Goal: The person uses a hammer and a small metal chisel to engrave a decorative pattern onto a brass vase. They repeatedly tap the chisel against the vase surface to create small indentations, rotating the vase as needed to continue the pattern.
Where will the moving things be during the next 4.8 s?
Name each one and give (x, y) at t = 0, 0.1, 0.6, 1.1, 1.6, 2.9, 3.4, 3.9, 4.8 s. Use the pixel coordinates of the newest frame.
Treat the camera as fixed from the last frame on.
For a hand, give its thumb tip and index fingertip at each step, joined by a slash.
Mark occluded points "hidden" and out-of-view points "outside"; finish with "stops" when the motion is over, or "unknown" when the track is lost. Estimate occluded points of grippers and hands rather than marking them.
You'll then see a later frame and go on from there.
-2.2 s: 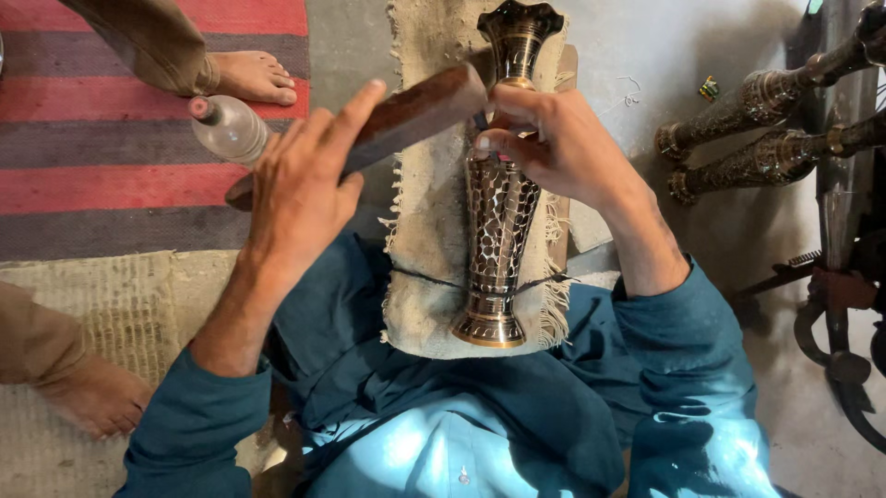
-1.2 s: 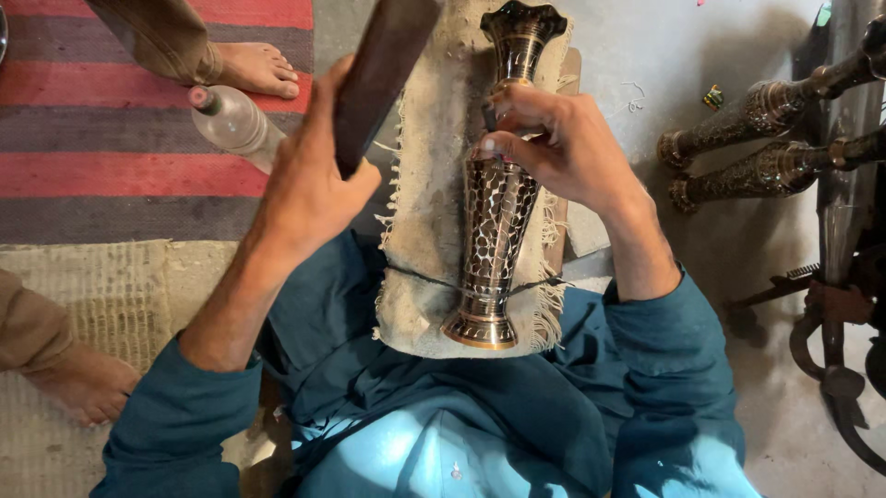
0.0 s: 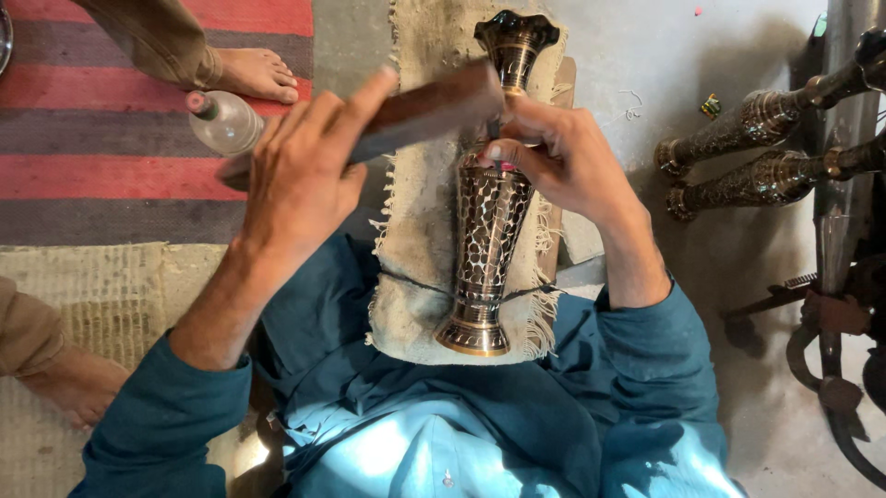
dark wooden hammer stick: (363, 133) (372, 121) (367, 136) (381, 128) (401, 125) (409, 124) (388, 119) (431, 106) (456, 105)
small metal chisel: (494, 136) (495, 138) (499, 138) (507, 136) (513, 140) (522, 143) (527, 144) (531, 145) (539, 147)
left hand: (361, 165)/(383, 78) (376, 164)/(361, 53) (351, 161)/(386, 83) (383, 164)/(389, 70) (388, 168)/(407, 65) (392, 162)/(439, 69) (376, 115)/(449, 65) (413, 144)/(449, 40) (432, 153)/(480, 37)
right hand: (495, 144)/(500, 132) (495, 147)/(498, 124) (498, 144)/(507, 135) (508, 143)/(503, 124) (511, 148)/(518, 140) (523, 153)/(519, 135) (522, 155)/(518, 145) (529, 154)/(528, 120) (534, 159)/(534, 122)

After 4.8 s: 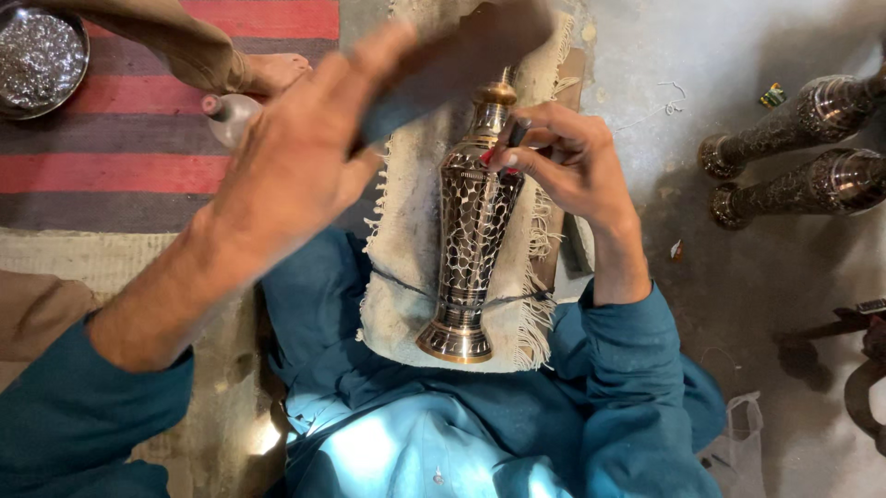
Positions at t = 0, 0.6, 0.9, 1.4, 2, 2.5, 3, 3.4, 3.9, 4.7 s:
dark wooden hammer stick: (390, 100) (383, 100) (379, 105) (352, 88) (408, 75) (381, 49) outside (385, 4) outside (321, 241)
small metal chisel: (514, 141) (519, 139) (521, 143) (527, 140) (530, 145) (539, 156) (548, 134) (555, 132) (560, 135) (635, 175)
left hand: (380, 151)/(397, 27) (357, 133)/(401, 34) (365, 131)/(431, 46) (369, 92)/(437, 26) (383, 94)/(470, 7) (404, 77)/outside (398, 33)/outside (423, 28)/outside (438, 23)/outside (349, 263)/(363, 184)
right hand: (508, 154)/(507, 116) (511, 154)/(506, 131) (516, 156)/(516, 124) (521, 154)/(517, 127) (525, 149)/(524, 154) (540, 164)/(522, 156) (545, 129)/(556, 138) (541, 128)/(537, 116) (540, 126)/(534, 115) (639, 163)/(638, 143)

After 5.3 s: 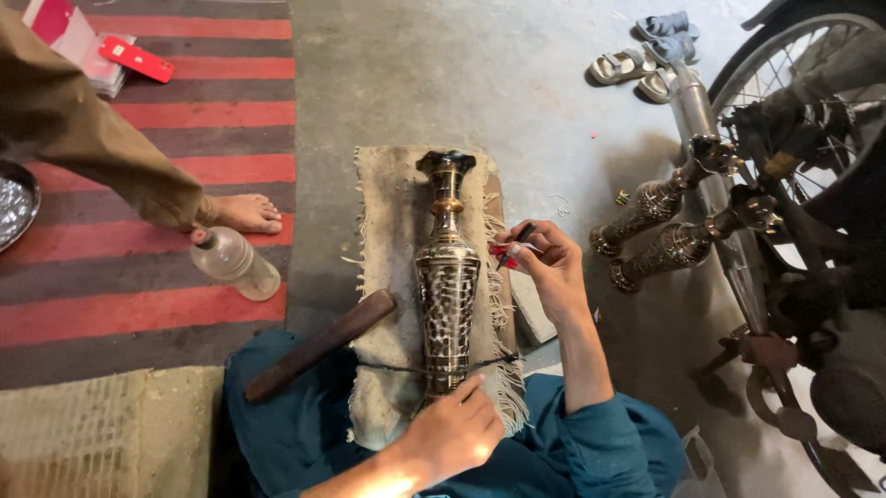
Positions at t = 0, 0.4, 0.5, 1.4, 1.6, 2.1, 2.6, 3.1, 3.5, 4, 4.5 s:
dark wooden hammer stick: (321, 346) (321, 346) (321, 346) (320, 275) (330, 263) (319, 260) (319, 252) (320, 243) (321, 246) (325, 247) (329, 250)
small metal chisel: (515, 245) (442, 235) (433, 234) (414, 231) (413, 233) (415, 230) (416, 231) (420, 230) stops
left hand: (485, 431)/(488, 420) (454, 413)/(454, 404) (397, 347)/(394, 325) (336, 295)/(324, 240) (332, 290)/(333, 227) (330, 281)/(320, 211) (332, 278)/(317, 206) (331, 274)/(309, 207) (333, 271)/(319, 203) (340, 269)/(323, 199) (332, 277)/(339, 208)
right hand: (512, 246)/(513, 231) (445, 244)/(437, 220) (430, 243)/(426, 227) (418, 239)/(415, 217) (417, 242)/(405, 213) (424, 239)/(404, 207) (421, 241)/(417, 220) (421, 243)/(428, 224) (421, 243)/(419, 214) (423, 242)/(423, 223) (426, 242)/(433, 227)

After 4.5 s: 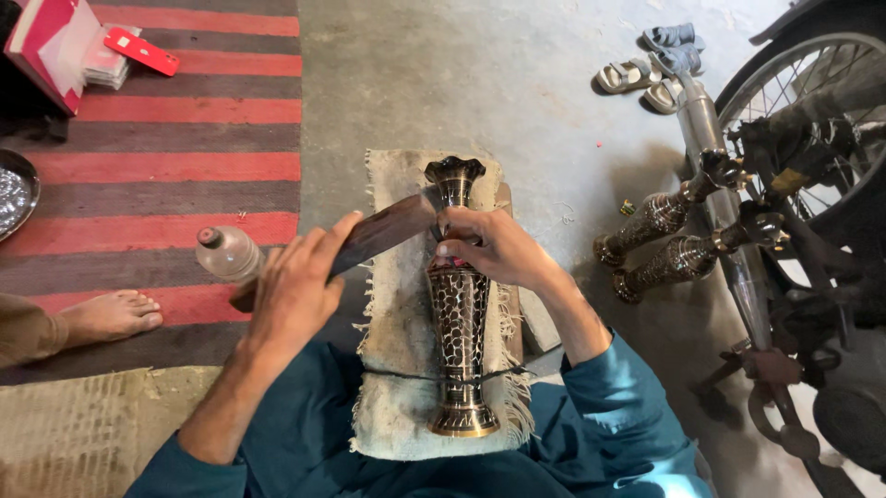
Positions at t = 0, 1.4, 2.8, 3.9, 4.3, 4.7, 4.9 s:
dark wooden hammer stick: (341, 255) (343, 242) (359, 236) (379, 230) (362, 232) (370, 231) (391, 229)
small metal chisel: (439, 238) (449, 237) (458, 238) (465, 239) (467, 241) (467, 245) (471, 239)
left hand: (341, 282)/(352, 212) (340, 266)/(360, 201) (369, 257)/(369, 180) (366, 257)/(385, 184) (347, 245)/(393, 189) (356, 246)/(404, 188) (375, 253)/(406, 183)
right hand: (439, 250)/(445, 235) (451, 246)/(442, 226) (460, 248)/(454, 232) (467, 247)/(461, 236) (465, 248)/(466, 240) (465, 252)/(470, 244) (475, 249)/(463, 226)

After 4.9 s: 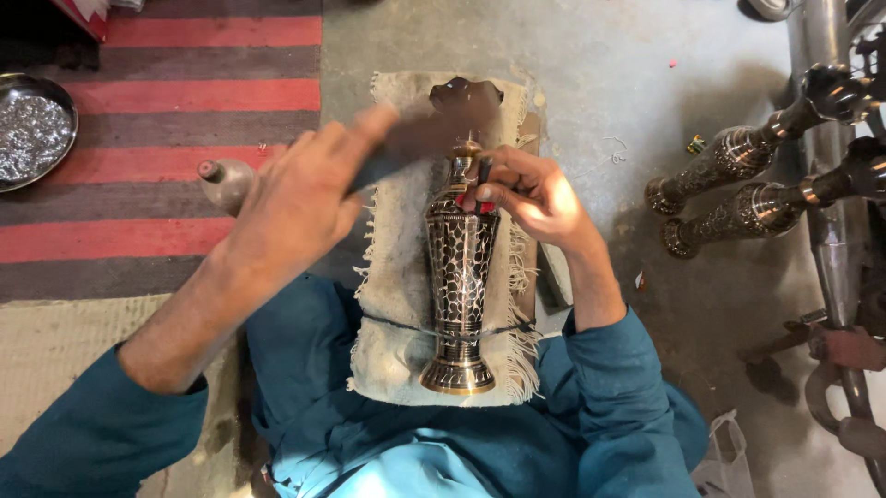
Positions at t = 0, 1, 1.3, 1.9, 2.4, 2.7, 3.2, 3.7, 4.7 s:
dark wooden hammer stick: (368, 166) (355, 156) (378, 143) (360, 144) (366, 135) (396, 136) (368, 149) (343, 290) (327, 293)
small metal chisel: (482, 181) (491, 188) (496, 182) (499, 185) (502, 186) (505, 184) (539, 185) (512, 186) (455, 190)
left hand: (361, 194)/(388, 109) (347, 161)/(406, 112) (355, 165)/(407, 92) (356, 141)/(426, 100) (364, 133)/(424, 90) (375, 162)/(429, 87) (345, 176)/(388, 110) (351, 309)/(362, 252) (427, 321)/(422, 308)
right hand: (486, 193)/(473, 166) (493, 193)/(484, 169) (497, 192)/(490, 170) (498, 193)/(503, 191) (500, 193)/(501, 188) (503, 196)/(501, 181) (539, 183)/(545, 187) (566, 479)/(563, 469) (452, 200)/(454, 182)

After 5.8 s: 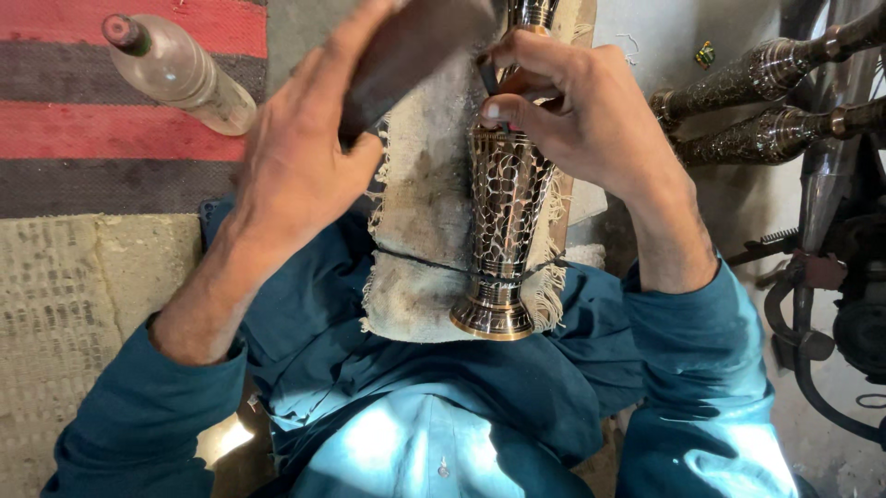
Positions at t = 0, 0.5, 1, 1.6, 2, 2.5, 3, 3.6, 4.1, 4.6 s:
dark wooden hammer stick: (367, 97) (375, 89) (358, 94) (362, 53) (380, 60) (380, 44) (383, 83) (413, 49) (431, 58) (397, 60)
small metal chisel: (493, 90) (494, 86) (499, 90) (502, 89) (509, 89) (513, 89) (517, 90) (528, 88) (531, 89) (535, 96)
left hand: (375, 131)/(374, 8) (368, 127)/(377, 14) (362, 123)/(374, 5) (376, 113)/outside (376, 103)/outside (386, 110)/outside (376, 105)/outside (401, 96)/outside (394, 81)/outside (399, 75)/outside
right hand: (490, 107)/(494, 59) (495, 104)/(492, 60) (493, 105)/(501, 70) (497, 111)/(506, 64) (501, 106)/(511, 66) (512, 106)/(517, 68) (513, 111)/(524, 78) (531, 102)/(534, 73) (530, 102)/(537, 86) (533, 103)/(539, 89)

